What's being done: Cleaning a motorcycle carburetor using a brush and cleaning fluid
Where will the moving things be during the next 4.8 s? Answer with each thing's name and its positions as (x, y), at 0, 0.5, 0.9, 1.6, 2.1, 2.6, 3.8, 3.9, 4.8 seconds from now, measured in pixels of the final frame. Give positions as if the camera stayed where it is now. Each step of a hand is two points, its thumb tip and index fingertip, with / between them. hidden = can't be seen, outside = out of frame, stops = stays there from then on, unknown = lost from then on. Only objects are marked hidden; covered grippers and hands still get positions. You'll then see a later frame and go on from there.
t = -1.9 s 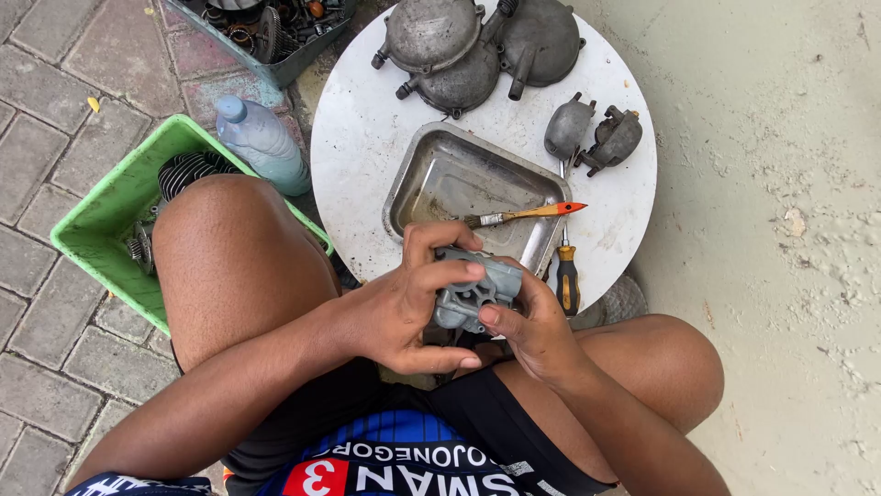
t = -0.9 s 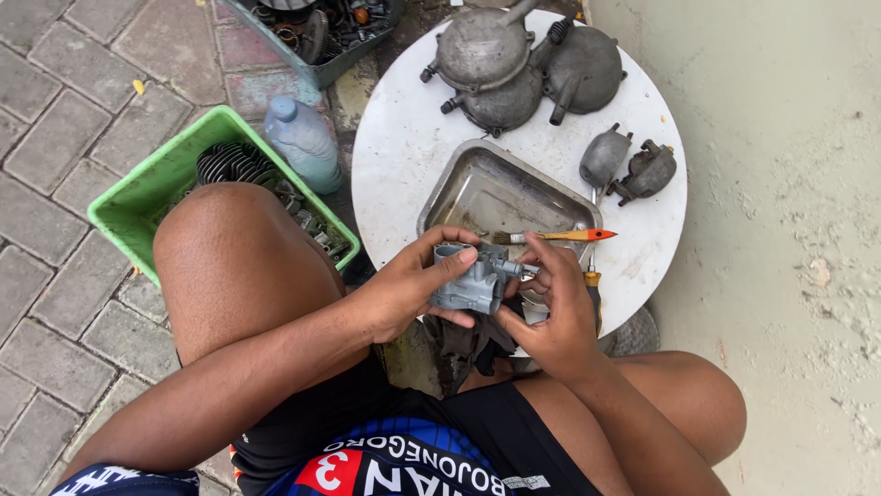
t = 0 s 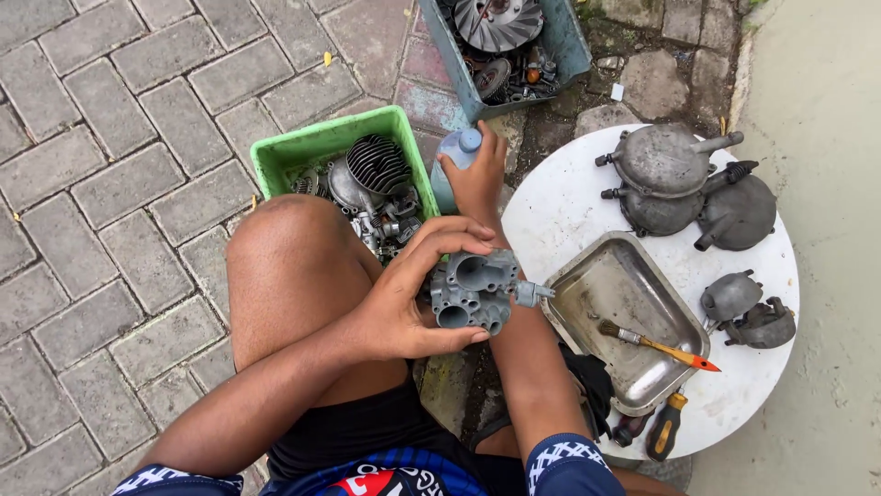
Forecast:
grey metal carburetor body: (476, 291) (449, 274) (438, 264) (429, 227) (566, 280) (620, 326) (627, 320) (632, 323) (628, 330)
plastic bottle with blue cap: (456, 168) (460, 177) (459, 160) (704, 226) outside outside outside outside outside
left hand: (492, 336)/(489, 248) (464, 314)/(457, 231) (453, 308)/(449, 217) (394, 202)/(445, 182) (559, 245)/(594, 270) (615, 287)/(636, 317) (622, 303)/(620, 296) (638, 322)/(634, 302) (610, 353)/(650, 303)
right hand: (440, 158)/(479, 120) (434, 186)/(481, 181) (437, 165)/(469, 160) (729, 239)/(714, 190) outside outside/(594, 484) outside outside outside

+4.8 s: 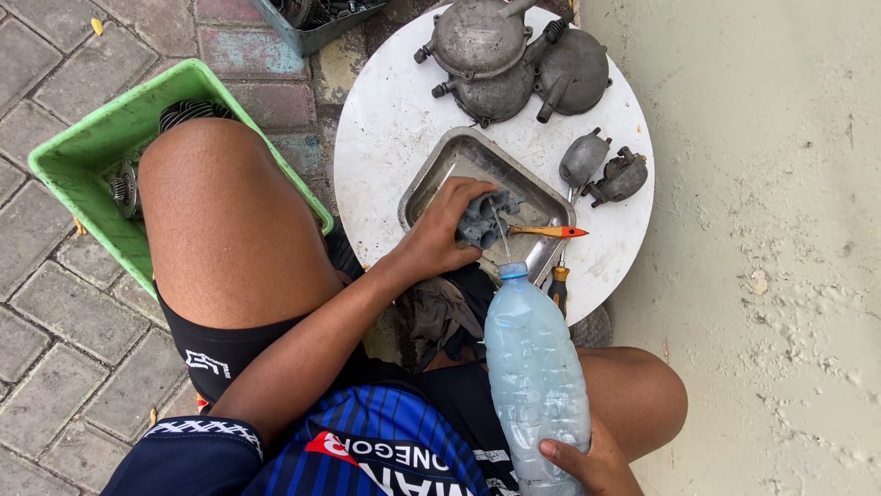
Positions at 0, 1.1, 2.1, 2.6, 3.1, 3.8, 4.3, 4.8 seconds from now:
grey metal carburetor body: (483, 220) (457, 200) (493, 201) (474, 192) (483, 192) (516, 220) (504, 249) (504, 265)
plastic bottle with blue cap: (535, 382) (394, 38) (267, 82) (259, 64) (269, 76) (278, 93) stops
left hand: (477, 248)/(492, 186) (487, 207)/(471, 181) (456, 172)/(457, 160) (472, 192)/(467, 182) (474, 184)/(471, 180) (507, 180)/(516, 197) (517, 264)/(519, 229) (513, 290)/(523, 237)
right hand: (542, 437)/(545, 399) (330, 71)/(407, 13) (249, 103)/(285, 82) (239, 83)/(287, 46) (256, 80)/(305, 58) (550, 236)/(542, 218) (543, 253)/(534, 236) (544, 281)/(543, 256)

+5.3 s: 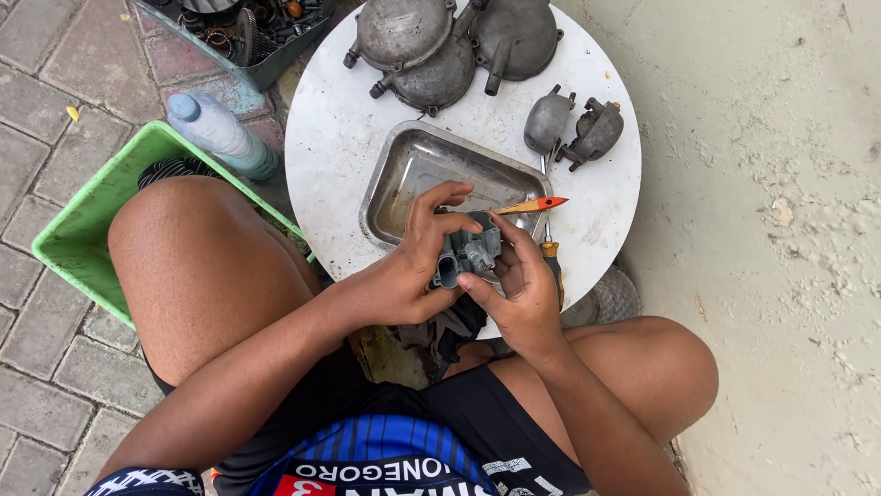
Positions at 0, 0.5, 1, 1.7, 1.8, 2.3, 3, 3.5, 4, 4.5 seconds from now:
grey metal carburetor body: (468, 251) (447, 243) (460, 252) (440, 229) (430, 224) (422, 224) (378, 239) (379, 237) (393, 230) (395, 229)
long screwdriver with dark handle: (542, 220) (542, 220) (542, 220) (543, 245) (544, 244) (565, 238) (577, 343) (575, 352) (575, 345) (570, 341)
short yellow and black screwdriver: (552, 265) (552, 265) (553, 264) (553, 264) (554, 264) (552, 268) (534, 277) stops
left hand: (465, 282)/(478, 230) (427, 208)/(435, 151) (463, 240)/(476, 206) (437, 217)/(445, 234) (429, 211)/(435, 228) (421, 215)/(429, 218) (379, 219)/(399, 214) (398, 231)/(396, 214) (419, 221)/(401, 213) (423, 217)/(398, 214)
right hand: (461, 276)/(490, 214) (450, 266)/(490, 202) (488, 264)/(500, 209) (516, 293)/(546, 293) (526, 292)/(553, 292) (559, 284)/(567, 293) (639, 410)/(612, 359) (644, 413)/(613, 361) (635, 403)/(609, 355) (624, 399)/(602, 347)

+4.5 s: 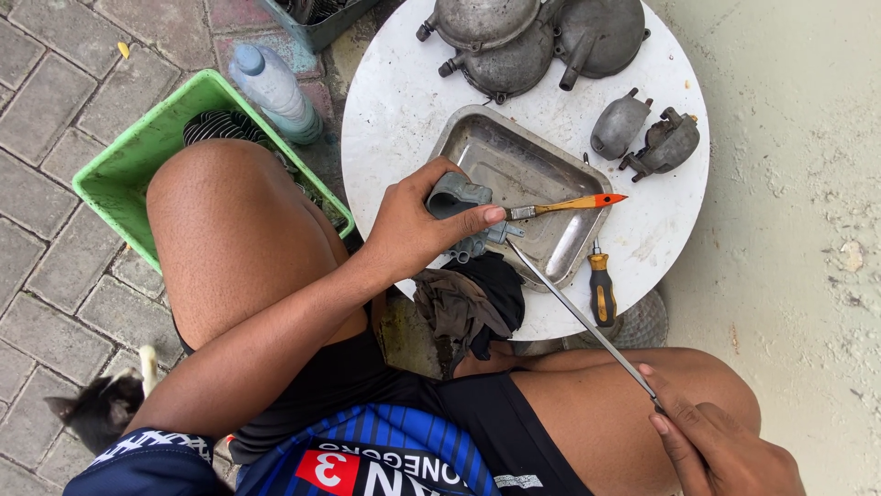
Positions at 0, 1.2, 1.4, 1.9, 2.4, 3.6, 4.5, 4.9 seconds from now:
grey metal carburetor body: (465, 216) (464, 218) (465, 217) (466, 217) (471, 224) (466, 236) (454, 215) (450, 214)
left hand: (499, 208)/(469, 201) (503, 221)/(472, 194) (502, 220)/(471, 193) (501, 222)/(474, 193) (506, 248)/(482, 204) (497, 275)/(478, 213) (487, 227)/(466, 191) (481, 223)/(464, 191)
right hand: (666, 421)/(652, 366) (681, 416)/(663, 366) (676, 412)/(663, 364) (673, 413)/(657, 364) (660, 419)/(684, 436) (645, 416)/(671, 405) (649, 422)/(667, 404) (649, 413)/(681, 398)

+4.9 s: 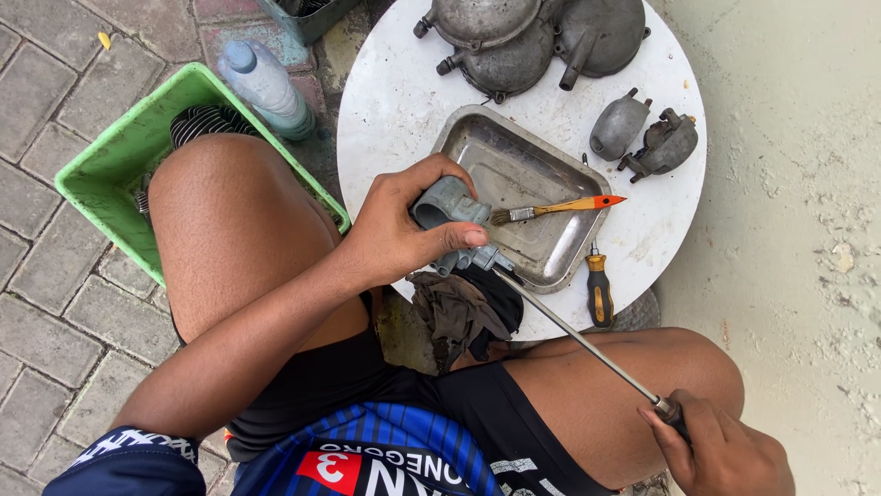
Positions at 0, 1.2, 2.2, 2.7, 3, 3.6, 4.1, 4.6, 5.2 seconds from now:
grey metal carburetor body: (454, 222) (459, 216) (461, 221) (462, 216) (462, 215) (459, 209) (448, 205) (443, 212) (443, 216)
long screwdriver with dark handle: (610, 364) (626, 361) (644, 371) (644, 364) (646, 366) (640, 363) (616, 339) (593, 348) (588, 352)
left hand: (486, 232)/(468, 198) (496, 215)/(473, 190) (502, 248)/(483, 197) (500, 237)/(477, 192) (500, 236)/(478, 190) (499, 226)/(474, 183) (486, 222)/(465, 179) (477, 231)/(457, 190) (479, 236)/(457, 195)
right hand: (646, 413)/(678, 398) (677, 423)/(693, 399) (697, 453)/(695, 428) (698, 436)/(712, 406) (703, 439)/(703, 413) (689, 443)/(696, 415) (680, 398)/(662, 382) (647, 407)/(641, 398) (644, 412)/(614, 403)

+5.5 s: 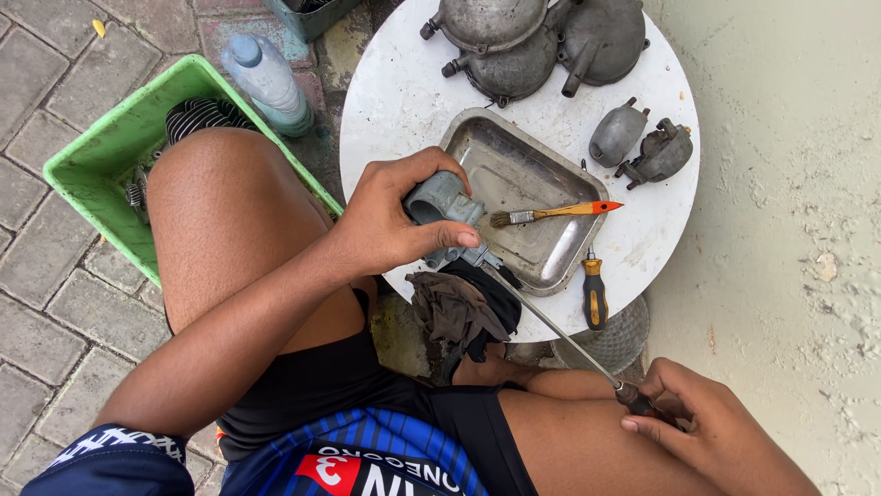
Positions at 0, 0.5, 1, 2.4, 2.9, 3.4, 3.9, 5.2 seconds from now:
grey metal carburetor body: (447, 218) (447, 217) (450, 221) (457, 225) (455, 226) (455, 229) (456, 230) (479, 249)
long screwdriver with dark handle: (584, 354) (587, 358) (586, 361) (577, 357) (578, 355) (577, 355) (574, 354) (685, 271)
left hand: (482, 239)/(460, 197) (483, 240)/(461, 196) (487, 244)/(467, 200) (492, 251)/(473, 209) (492, 251)/(472, 207) (491, 256)/(474, 212) (491, 258)/(476, 213) (512, 275)/(495, 219)
right hand: (625, 421)/(648, 415) (622, 427)/(644, 415) (618, 431)/(610, 390) (615, 414)/(627, 416) (607, 412)/(625, 415) (608, 409)/(622, 404) (604, 409)/(617, 409) (570, 339)/(562, 314)

